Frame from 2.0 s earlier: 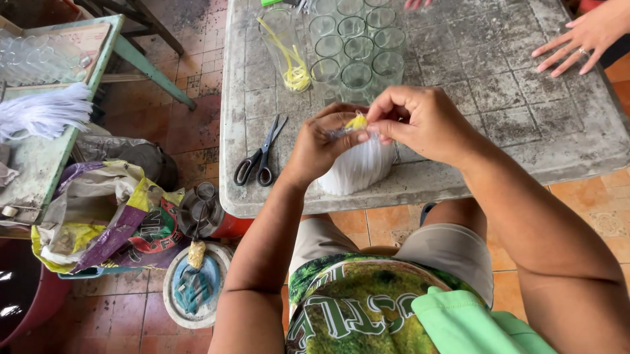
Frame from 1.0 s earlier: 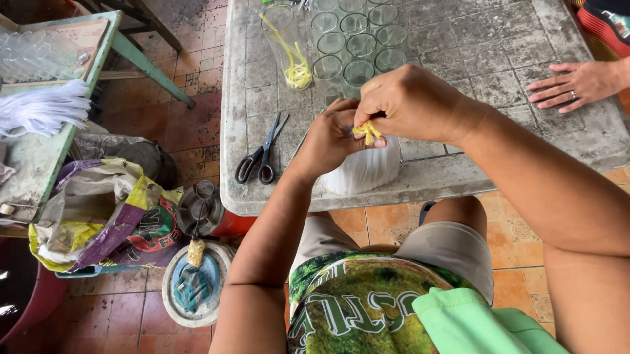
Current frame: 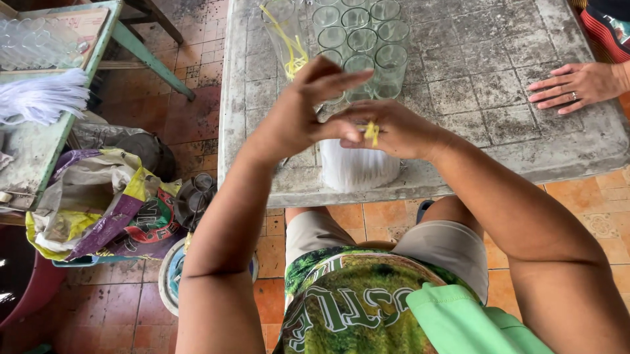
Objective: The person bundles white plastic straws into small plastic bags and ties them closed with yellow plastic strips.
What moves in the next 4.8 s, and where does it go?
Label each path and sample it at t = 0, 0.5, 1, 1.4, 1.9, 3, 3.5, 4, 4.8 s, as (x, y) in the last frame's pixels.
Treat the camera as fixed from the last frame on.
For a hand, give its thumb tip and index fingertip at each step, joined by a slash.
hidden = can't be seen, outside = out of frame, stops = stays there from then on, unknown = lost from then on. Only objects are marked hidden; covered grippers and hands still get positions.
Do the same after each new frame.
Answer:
bundle of white plastic straws: (359, 163) (357, 168) (347, 168) (356, 172) (352, 163) (356, 165) (352, 167) (342, 161) (361, 133)
left hand: (363, 145)/(370, 82) (352, 126)/(351, 122) (323, 147)/(318, 84) (368, 164)/(364, 107) (370, 136)/(364, 128) (371, 126)/(378, 117) (371, 119)/(363, 119) (288, 18)/(281, 40) (261, 5)/(275, 10)
right hand: (338, 141)/(327, 129) (336, 152)/(341, 132) (336, 142)/(328, 136) (329, 133)/(345, 131) (326, 133)/(319, 102) (352, 149)/(355, 113) (323, 152)/(329, 139) (326, 130)/(318, 145) (360, 106)/(360, 115)

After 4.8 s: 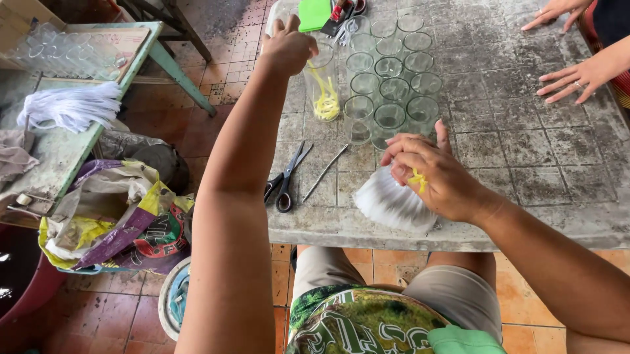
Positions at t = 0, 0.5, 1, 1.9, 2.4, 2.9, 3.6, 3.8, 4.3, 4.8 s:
bundle of white plastic straws: (394, 197) (396, 190) (393, 201) (390, 208) stops
yellow plastic strip: hidden hidden (316, 80) (374, 164) (376, 160) (359, 151) (386, 152) (386, 156) (376, 167) (390, 196)
left hand: (301, 55)/(314, 59) (314, 49)/(300, 49) (297, 54)/(302, 43) (364, 186)/(365, 175) (356, 178)/(357, 160) (327, 156)/(326, 159) (383, 157)/(385, 154) (382, 160)/(384, 157) (364, 170)/(366, 180) (396, 235)/(390, 239)
right hand: (396, 170)/(394, 178) (393, 169)/(389, 170) (392, 183)/(389, 188) (387, 171)/(395, 188) (384, 172)/(394, 189) (386, 168)/(396, 186) (386, 174)/(400, 171) (387, 173)/(402, 171) (386, 170)/(398, 172) (390, 179)/(389, 170)

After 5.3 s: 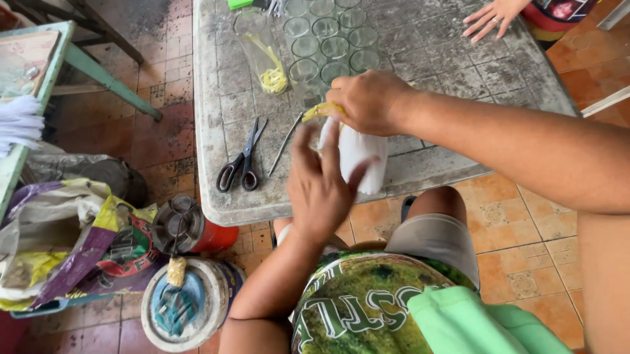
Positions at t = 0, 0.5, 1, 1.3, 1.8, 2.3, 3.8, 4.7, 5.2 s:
bundle of white plastic straws: (356, 152) (352, 153) (359, 154) (343, 148) (352, 151) (368, 166) (356, 161) (355, 148) (348, 155)
yellow plastic strip: (338, 120) (328, 127) (339, 128) (361, 140) (401, 72) (376, 87) (343, 137) (359, 128) (338, 131)
left hand: (369, 159)/(343, 130) (321, 150)/(315, 142) (319, 142)/(337, 157) (391, 161)/(382, 170) (430, 200)/(435, 187) (399, 78)/(401, 87) (360, 155)/(350, 154) (351, 139)/(354, 128) (347, 136)/(339, 116)
right hand: (333, 114)/(343, 106) (328, 106)/(342, 105) (331, 107)/(342, 105) (328, 118)/(344, 115) (338, 116)/(344, 107) (328, 143)/(329, 142) (321, 116)/(336, 111) (363, 151)/(369, 150) (355, 158)/(357, 156)

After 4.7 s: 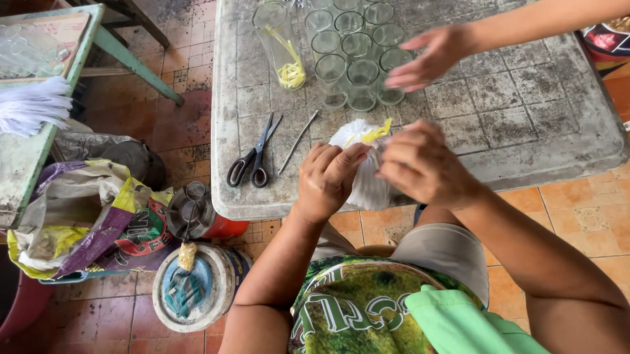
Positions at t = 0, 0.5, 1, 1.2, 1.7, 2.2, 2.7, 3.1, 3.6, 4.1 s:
bundle of white plastic straws: (366, 165) (358, 173) (367, 172) (364, 169) (353, 172) (348, 179) (355, 175) (356, 173) (358, 174) (359, 167)
yellow plastic strip: (372, 144) (350, 147) (347, 141) (352, 132) (333, 154) (345, 163) (350, 159) (355, 160) (352, 139) (355, 134)
left hand: (363, 155)/(367, 144) (359, 151)/(352, 130) (356, 139)/(349, 153) (360, 139)/(352, 150) (335, 170)/(337, 157) (343, 164)/(347, 162) (347, 164)/(344, 165) (331, 155)/(335, 156) (314, 112)/(319, 125) (318, 127)/(320, 128)
right hand: (375, 168)/(381, 167) (366, 177)/(367, 175) (386, 160)/(388, 164) (371, 173)/(376, 169) (370, 162)/(355, 163) (357, 151)/(345, 127) (355, 154)/(345, 151) (372, 164)/(372, 168) (408, 141)/(408, 148) (401, 136)/(404, 144)

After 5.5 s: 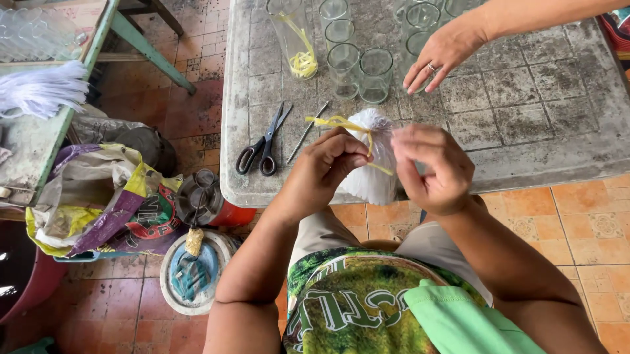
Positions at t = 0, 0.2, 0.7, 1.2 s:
bundle of white plastic straws: (371, 157) (373, 155) (369, 149) (348, 160)
yellow plastic strip: (371, 152) (373, 147) (381, 144) (382, 165)
left hand: (367, 157)/(369, 155) (373, 160)/(369, 157) (364, 164)/(371, 157) (291, 150)/(290, 143)
right hand: (395, 150)/(391, 143) (377, 161)/(380, 157) (393, 162)/(395, 163) (370, 151)/(365, 147)

